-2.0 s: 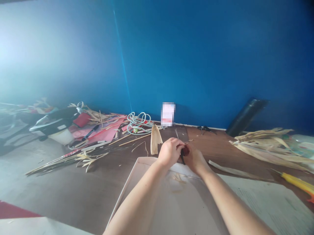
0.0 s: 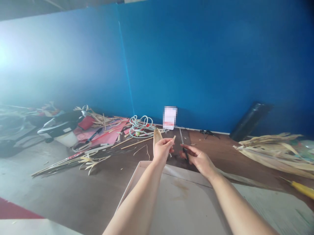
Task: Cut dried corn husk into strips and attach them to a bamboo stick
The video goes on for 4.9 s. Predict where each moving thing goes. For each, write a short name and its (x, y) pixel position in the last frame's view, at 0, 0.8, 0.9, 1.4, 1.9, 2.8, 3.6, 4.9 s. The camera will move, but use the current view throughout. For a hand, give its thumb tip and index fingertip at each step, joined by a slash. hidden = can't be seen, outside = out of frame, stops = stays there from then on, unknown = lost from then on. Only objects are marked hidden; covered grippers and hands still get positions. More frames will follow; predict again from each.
black-handled scissors: (184, 146) (184, 147) (183, 148) (183, 148) (183, 148) (182, 148) (193, 144) (182, 151)
small narrow corn husk strip: (174, 138) (176, 139) (176, 139) (176, 140) (176, 141) (176, 141) (184, 150) (169, 138)
left hand: (174, 139)/(173, 140) (176, 140)/(175, 140) (176, 140)/(175, 141) (178, 142)/(177, 143) (179, 142)/(178, 144) (178, 142)/(178, 143) (185, 150)/(183, 152) (173, 138)/(173, 141)
right hand: (184, 152)/(181, 144) (183, 154)/(179, 149) (182, 154)/(179, 149) (183, 154)/(180, 149) (182, 154)/(178, 148) (182, 154)/(178, 149) (187, 149)/(188, 144) (181, 156)/(177, 153)

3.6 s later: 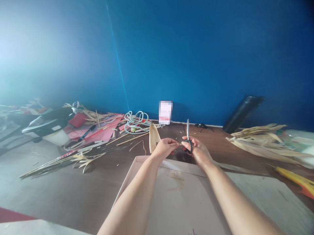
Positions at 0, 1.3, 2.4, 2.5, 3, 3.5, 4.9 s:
black-handled scissors: (188, 137) (178, 145) (177, 145) (177, 145) (177, 144) (188, 138) (185, 138)
small narrow corn husk strip: (180, 144) (165, 133) (165, 133) (165, 133) (165, 133) (174, 139) (175, 142)
left hand: (180, 143)/(179, 145) (169, 132)/(168, 135) (169, 132)/(168, 136) (169, 132)/(168, 136) (169, 132)/(168, 136) (176, 139)/(174, 142) (174, 136)/(173, 140)
right hand: (183, 142)/(183, 138) (177, 149)/(173, 147) (177, 150)/(173, 147) (177, 149)/(173, 147) (177, 149)/(173, 147) (182, 143)/(181, 139) (178, 146)/(181, 141)

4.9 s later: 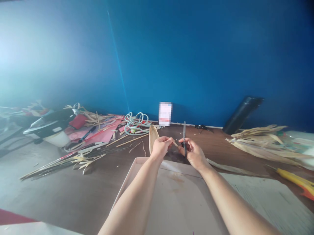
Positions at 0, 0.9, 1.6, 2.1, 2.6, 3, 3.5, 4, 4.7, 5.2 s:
black-handled scissors: (184, 140) (193, 137) (191, 137) (186, 133) (184, 133) (190, 129) (223, 135) (223, 154) (232, 151) (200, 138)
small narrow corn husk strip: (175, 143) (182, 180) hidden hidden hidden hidden hidden (181, 160) (176, 161) (177, 145)
left hand: (174, 137)/(173, 142) (193, 175)/(193, 178) (176, 171)/(180, 174) (174, 167)/(177, 169) (174, 163)/(176, 164) (178, 160)/(177, 159) (178, 159)/(179, 159) (178, 160)/(179, 161) (174, 161)/(176, 162) (174, 149)/(173, 148)
right hand: (177, 148)/(180, 142) (187, 138)/(186, 138) (185, 139)/(185, 138) (181, 134)/(180, 134) (179, 135)/(180, 133) (185, 131)/(184, 129) (215, 140)/(216, 135) (220, 162)/(221, 154) (224, 156)/(226, 147) (195, 141)/(193, 137)

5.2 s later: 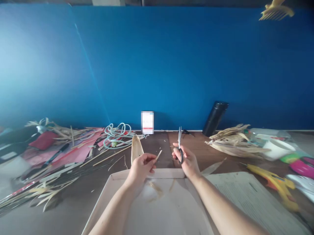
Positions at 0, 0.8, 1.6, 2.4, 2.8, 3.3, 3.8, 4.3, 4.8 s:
black-handled scissors: (180, 146) (171, 155) (176, 150) (174, 152) (167, 158) (166, 163) stops
small narrow corn husk strip: (158, 155) (154, 151) (166, 162) (161, 155) (155, 151) (155, 152) stops
left hand: (155, 160)/(155, 158) (153, 155)/(152, 155) (162, 163)/(163, 162) (161, 159)/(159, 163) (153, 155)/(154, 155) stops
right hand: (174, 149)/(173, 145) (167, 163)/(166, 153) (169, 157)/(170, 150) (168, 160)/(168, 152) (163, 165)/(161, 160) (164, 172)/(160, 163) stops

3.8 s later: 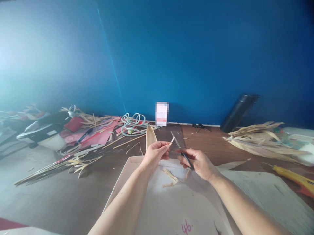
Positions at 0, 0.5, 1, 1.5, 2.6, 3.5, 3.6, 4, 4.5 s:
right hand: (179, 159)/(176, 151) (179, 160)/(175, 151) (179, 160)/(175, 152) (179, 158)/(175, 151) (177, 161)/(172, 155) (177, 162)/(171, 157) (176, 162)/(171, 156) (176, 162)/(171, 157) (177, 158)/(174, 151)

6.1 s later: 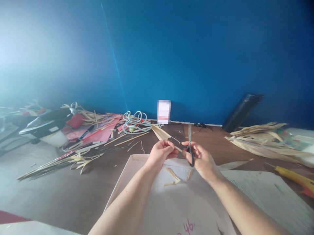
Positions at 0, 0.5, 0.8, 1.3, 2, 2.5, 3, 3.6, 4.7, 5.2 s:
black-handled scissors: (190, 145) (188, 147) (191, 144) (179, 151) (179, 152) (180, 153) (181, 151) (180, 154) stops
small narrow corn husk strip: (179, 149) (182, 151) (181, 151) (171, 140) (172, 141) (172, 142) (170, 140) stops
left hand: (176, 145)/(173, 145) (179, 152)/(181, 152) (179, 152)/(179, 154) (172, 142)/(170, 145) (174, 144)/(172, 147) (174, 143)/(172, 147) (171, 142)/(170, 145) stops
right hand: (183, 153)/(183, 143) (183, 155)/(183, 143) (185, 150)/(185, 143) (178, 160)/(174, 152) (177, 159)/(173, 154) (178, 158)/(173, 154) (179, 157)/(175, 151) (178, 160)/(173, 155) (176, 162)/(172, 159) (176, 162)/(176, 163)

